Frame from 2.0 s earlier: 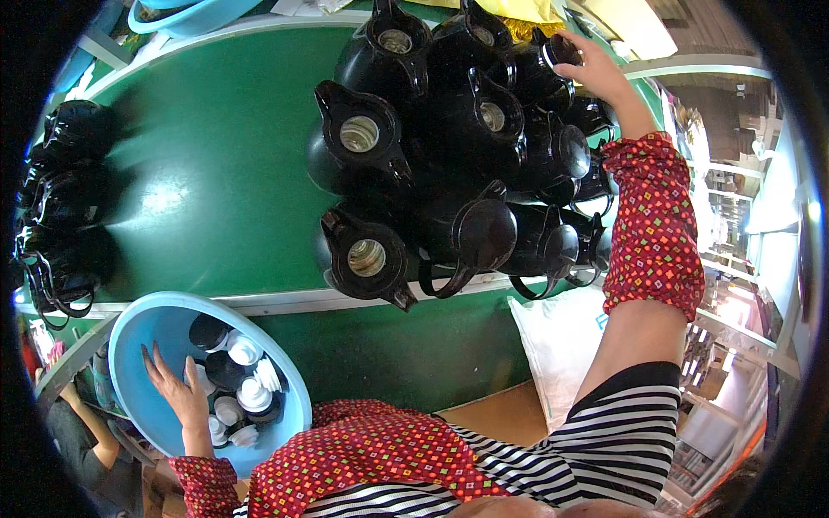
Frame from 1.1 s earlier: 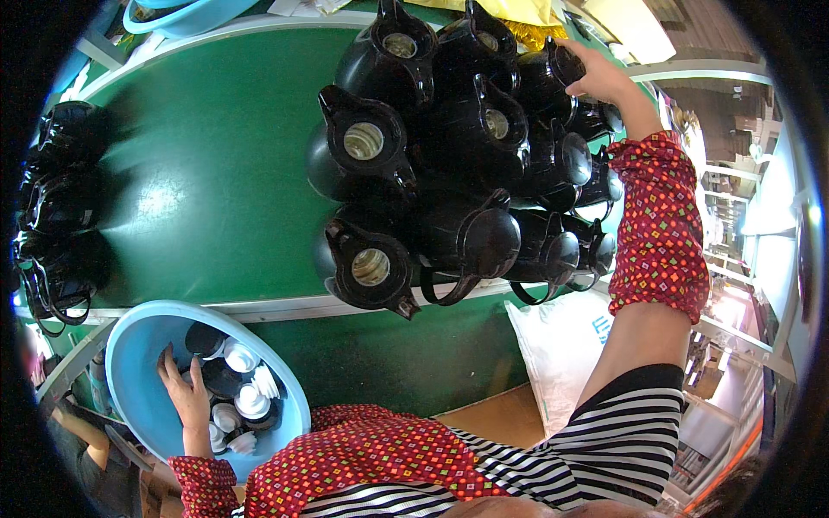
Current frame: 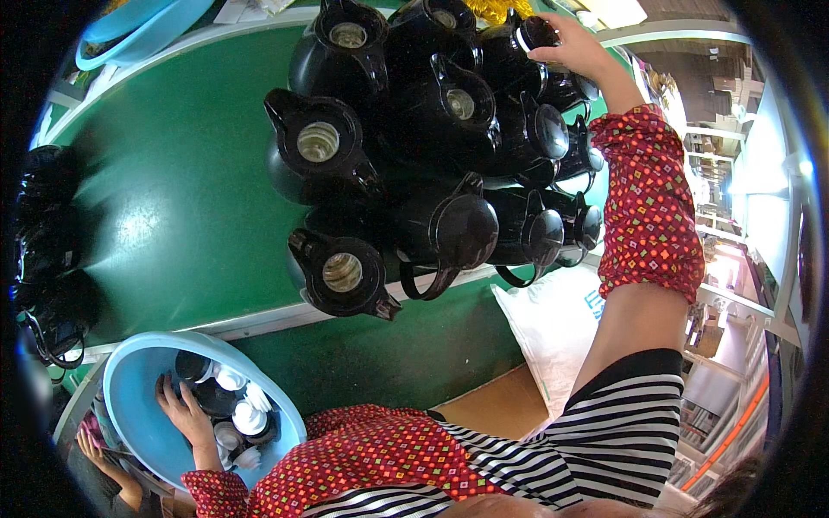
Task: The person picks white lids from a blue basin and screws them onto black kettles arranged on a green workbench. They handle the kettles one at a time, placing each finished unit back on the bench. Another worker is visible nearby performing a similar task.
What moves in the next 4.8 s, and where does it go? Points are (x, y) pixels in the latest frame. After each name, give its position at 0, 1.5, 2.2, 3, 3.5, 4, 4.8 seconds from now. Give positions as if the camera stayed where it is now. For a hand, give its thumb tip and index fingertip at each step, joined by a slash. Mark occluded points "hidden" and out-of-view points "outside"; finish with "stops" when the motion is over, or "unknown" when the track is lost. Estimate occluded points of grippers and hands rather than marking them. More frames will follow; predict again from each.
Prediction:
black and white kettle lid: (194, 365) (194, 365) (194, 365) (204, 317) (411, 238) (385, 224) (397, 205)
black and white kettle lid: hidden hidden (221, 393) (228, 364) (201, 352) (209, 401) (214, 403)
black and white kettle lid: hidden hidden hidden hidden (221, 390) (242, 434) (247, 437)
left hand: (179, 386)/(167, 375) (177, 383)/(166, 373) (206, 388)/(186, 371) (238, 363)/(214, 342) (207, 361)/(183, 338) (207, 411)/(197, 391) (210, 413)/(201, 393)

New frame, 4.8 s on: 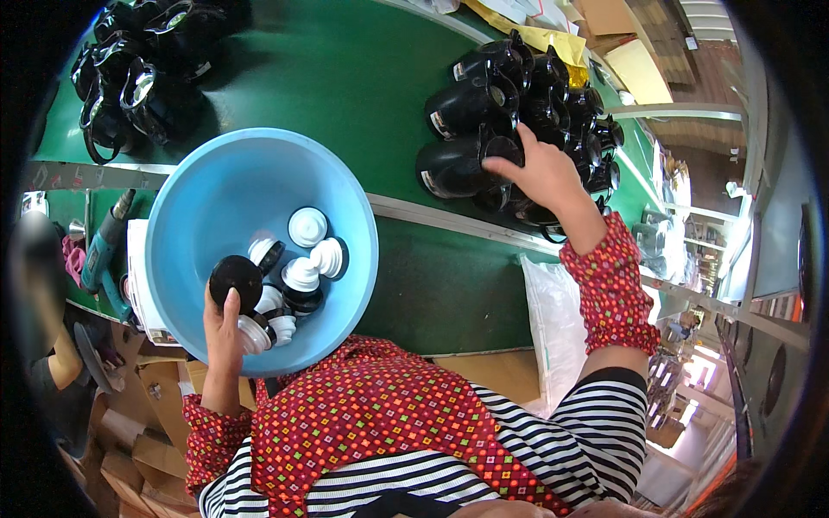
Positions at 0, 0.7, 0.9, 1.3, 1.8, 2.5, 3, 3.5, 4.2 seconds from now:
black and white kettle lid: (503, 157) (496, 156) (494, 157) (499, 164) (506, 177) stops
black and white kettle lid: (236, 282) (245, 273) (253, 266) (332, 231) (485, 122) (508, 97) (507, 100) (508, 100) (524, 106)
black and white kettle lid: (254, 333) (261, 327) (269, 322) (323, 294) (350, 286) (285, 313) (283, 298) (304, 278) (402, 226)
left hand: (230, 287)/(225, 269) (241, 279)/(237, 258) (250, 273)/(247, 250) (335, 247)/(321, 210) (359, 220)/(374, 211) (276, 268)/(290, 278) (266, 267)/(290, 264) (273, 269)/(296, 245) (389, 255)/(359, 165)
right hand: (493, 168)/(514, 128) (487, 183)/(493, 131) (483, 176)/(500, 138) (438, 182)/(474, 134) (474, 158)/(490, 96) (493, 108)/(522, 81) (499, 114)/(515, 81) (490, 117)/(502, 73) (479, 143)/(449, 132)

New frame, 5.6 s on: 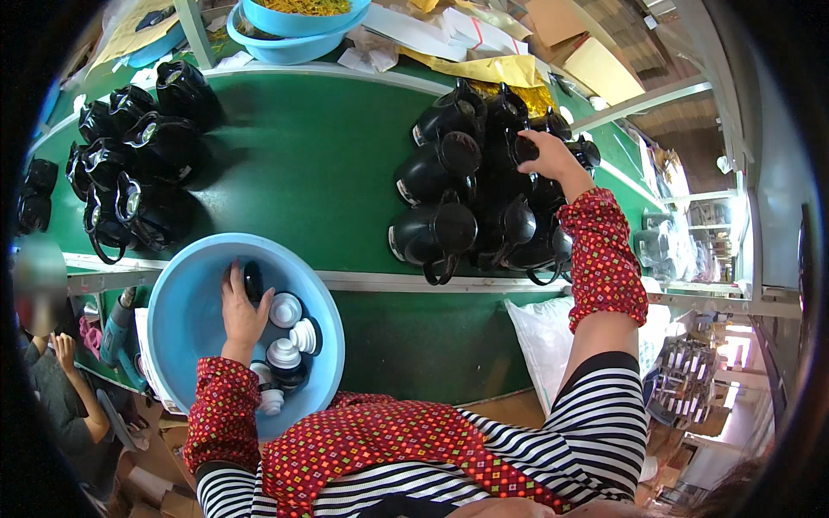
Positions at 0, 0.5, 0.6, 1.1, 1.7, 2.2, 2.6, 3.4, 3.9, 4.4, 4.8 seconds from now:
black and white kettle lid: (251, 281) (263, 294) (267, 294) (269, 293) (234, 292) (249, 322) (287, 324) (292, 325) (289, 323) (291, 317) (293, 310)
black and white kettle lid: (284, 310) (284, 310) (284, 310) (290, 310) (251, 309) (247, 368) (288, 368) (289, 368) (285, 370) (285, 365) (286, 360)
black and white kettle lid: (306, 337) (306, 337) (306, 337) (306, 337) (307, 334) (361, 262) (517, 110) (492, 104) stops
left hand: (263, 294)/(234, 261) (273, 309)/(251, 281) (274, 311)/(255, 281) (302, 317)/(264, 277) (243, 306)/(227, 274) (219, 326)/(248, 294) (271, 328)/(283, 307) (278, 329)/(292, 313) (272, 330)/(292, 310) (270, 324)/(294, 302) (271, 315)/(295, 294)
right hand: (520, 162)/(528, 144) (516, 156)/(533, 133) (522, 172)/(524, 134) (513, 142)/(547, 151) (304, 345)/(298, 333) (364, 289)/(365, 236) (511, 121)/(514, 96) (483, 120)/(485, 87) (477, 117)/(486, 81) (479, 125)/(482, 87) (477, 121)/(486, 91)

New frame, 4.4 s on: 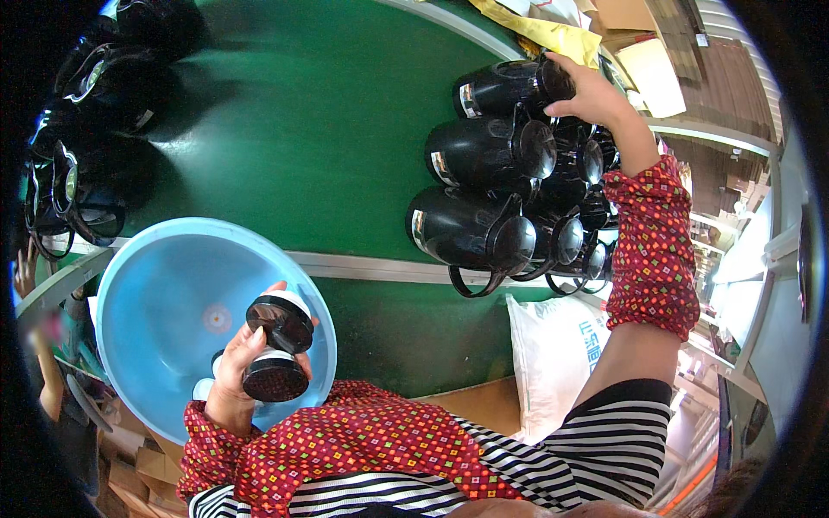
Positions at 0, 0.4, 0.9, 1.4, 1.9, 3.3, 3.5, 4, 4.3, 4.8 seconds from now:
black and white kettle lid: (280, 321) (283, 316) (331, 275) (436, 226) (558, 150) (596, 102) (594, 100) (595, 102) (587, 98) hidden
black and white kettle lid: (275, 377) (276, 375) (317, 348) (404, 297) (418, 318) (342, 316) (343, 316) (342, 317) (345, 319) (254, 404)
left hand: (254, 331)/(278, 286) (255, 324)/(280, 277) (304, 285)/(332, 239) (430, 246)/(412, 193) (436, 277)/(432, 228) (340, 259)/(364, 252) (338, 259)/(361, 252) (339, 259)/(362, 253) (340, 263)/(365, 254) (220, 372)/(249, 344)
right hand: (538, 97)/(549, 52) (537, 92)/(551, 58) (532, 79)/(550, 54) (454, 279)/(426, 178) (554, 173)/(572, 115) (601, 86)/(619, 87) (591, 77)/(604, 84) (585, 90)/(600, 96) (587, 76)/(603, 112) (487, 244)/(501, 201)

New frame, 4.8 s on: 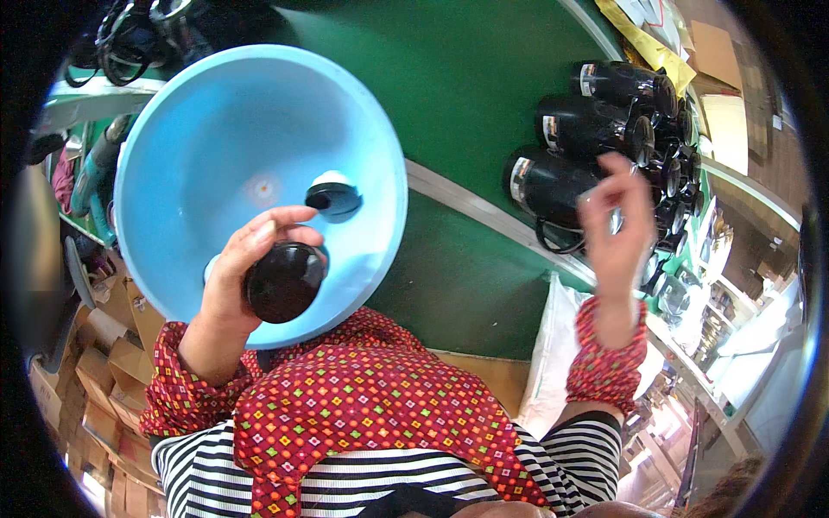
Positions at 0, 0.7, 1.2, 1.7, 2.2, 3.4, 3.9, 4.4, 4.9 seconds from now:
blue plastic basin: (260, 194) (362, 208) (411, 237) stops
black and white kettle lid: (284, 280) (250, 296) (241, 287) (233, 278) (226, 270) (211, 325) (200, 322) (168, 311) (152, 288)
black and white kettle lid: hidden (387, 248) (387, 248) (424, 252) (415, 225) outside outside outside outside
black and white kettle lid: hidden (299, 271) (374, 258) (314, 247) (243, 235) (197, 291) (187, 288) (159, 270) (144, 249)
left hand: (264, 224)/(307, 210) (247, 253)/(264, 238) (379, 262)/(385, 232) (361, 246)/(358, 227) (252, 255)/(261, 230) (198, 296)/(206, 287) (188, 292)/(199, 285) (156, 277)/(166, 267) (140, 257)/(152, 242)
right hand: (586, 193)/(608, 160) (452, 263)/(451, 248) (461, 282)/(485, 254) (422, 256)/(428, 226) (409, 213)/(438, 186) (227, 1)/outside outside (280, 2)/outside outside

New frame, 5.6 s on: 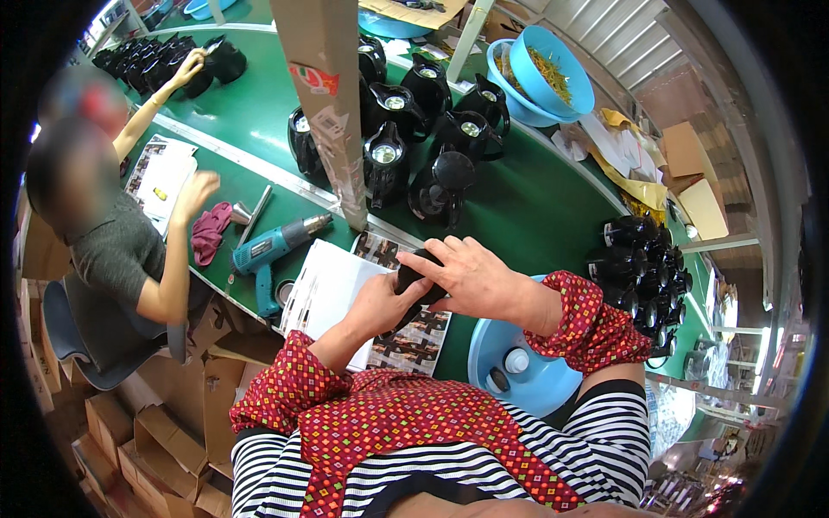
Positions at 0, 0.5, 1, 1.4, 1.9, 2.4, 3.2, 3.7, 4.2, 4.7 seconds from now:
black and white kettle lid: (399, 319) (369, 333) (357, 339) (363, 327) (375, 306) (402, 236) (505, 92) (502, 96) stops
black and white kettle lid: (420, 277) (480, 122) (478, 121) (480, 124) (476, 127) (481, 134) stops
left hand: (425, 282)/(409, 297) (356, 297)/(378, 310) (344, 314)/(364, 319) (352, 308)/(370, 308) (372, 308)/(381, 286) (429, 262)/(398, 213) (378, 325)/(362, 292) unknown
right hand: (436, 305)/(407, 258) (480, 142)/(478, 105) (471, 137)/(476, 97) (476, 139)/(476, 109) (477, 144)/(475, 115) (454, 122)/(483, 118) (499, 102)/(506, 78) (494, 97)/(508, 86) (483, 94)/(508, 88) (490, 104)/(503, 93)

